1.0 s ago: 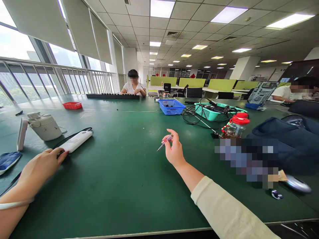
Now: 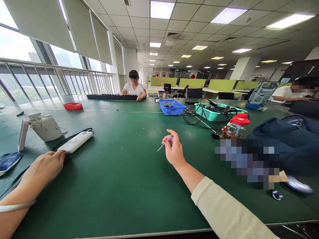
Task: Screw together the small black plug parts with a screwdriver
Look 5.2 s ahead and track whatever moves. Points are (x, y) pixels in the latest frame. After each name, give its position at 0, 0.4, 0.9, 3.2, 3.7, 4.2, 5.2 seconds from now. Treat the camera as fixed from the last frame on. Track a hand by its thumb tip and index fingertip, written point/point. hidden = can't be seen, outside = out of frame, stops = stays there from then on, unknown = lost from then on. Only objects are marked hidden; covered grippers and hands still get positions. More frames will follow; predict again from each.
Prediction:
black plug housing: hidden (63, 157) (61, 157) (66, 159) hidden hidden (150, 153)
right hand: (173, 138)/(173, 130) (173, 138)/(173, 130) (173, 138)/(173, 130) (173, 139)/(173, 131) (173, 139)/(174, 131) (173, 139)/(174, 131) (175, 133)/(182, 139)

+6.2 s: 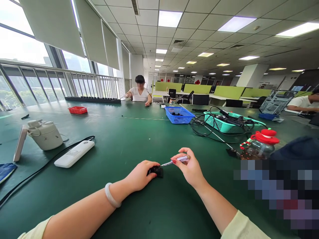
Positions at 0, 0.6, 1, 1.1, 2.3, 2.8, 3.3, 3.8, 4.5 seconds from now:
right hand: (179, 156)/(185, 151) (179, 156)/(184, 146) (177, 156)/(182, 141) (178, 154)/(185, 139) (183, 152)/(191, 142) (181, 151)/(190, 145) (183, 151)/(189, 145) (184, 152)/(190, 144) (183, 151)/(187, 142)

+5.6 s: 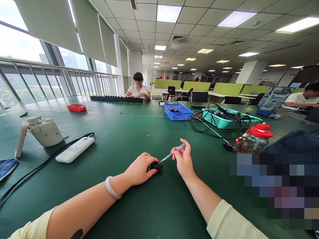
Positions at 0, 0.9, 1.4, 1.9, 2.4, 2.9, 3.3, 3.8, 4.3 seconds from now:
right hand: (181, 146)/(186, 139) (180, 146)/(185, 144) (180, 146)/(186, 145) (179, 147)/(183, 146) (179, 147)/(183, 148) (180, 147)/(184, 149) (180, 148)/(185, 149) (178, 148)/(182, 149) (181, 147)/(183, 146)

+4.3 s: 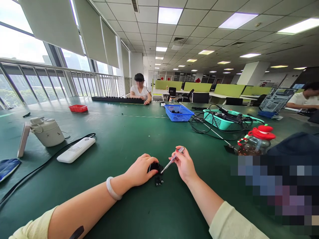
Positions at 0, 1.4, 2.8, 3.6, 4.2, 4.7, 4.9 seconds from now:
left hand: (164, 169)/(166, 162) (163, 168)/(166, 161) (161, 159)/(168, 155) (157, 162)/(158, 161) (171, 182)/(171, 161) (164, 169)/(170, 165) (168, 175)/(169, 165)
right hand: (182, 148)/(184, 147) (175, 156)/(175, 145) (176, 159)/(178, 150) (179, 154)/(183, 144) stops

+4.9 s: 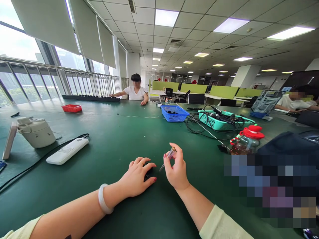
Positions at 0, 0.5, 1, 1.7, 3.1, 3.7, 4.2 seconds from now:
small silver screwdriver: (167, 160) (167, 161) (163, 166) stops
black plug housing: (148, 168) (149, 170) (143, 170) (56, 171) (53, 172) (54, 171) (55, 170)
black plug insert with metal prongs: hidden hidden hidden hidden (28, 184) (44, 170) hidden
left hand: (162, 176)/(163, 165) (160, 172)/(163, 165) (154, 170)/(157, 166) (68, 169)/(72, 161) (60, 176)/(60, 163) (61, 167)/(67, 161) (64, 164)/(70, 159)
right hand: (173, 153)/(176, 143) (173, 151)/(178, 143) (170, 154)/(173, 148) stops

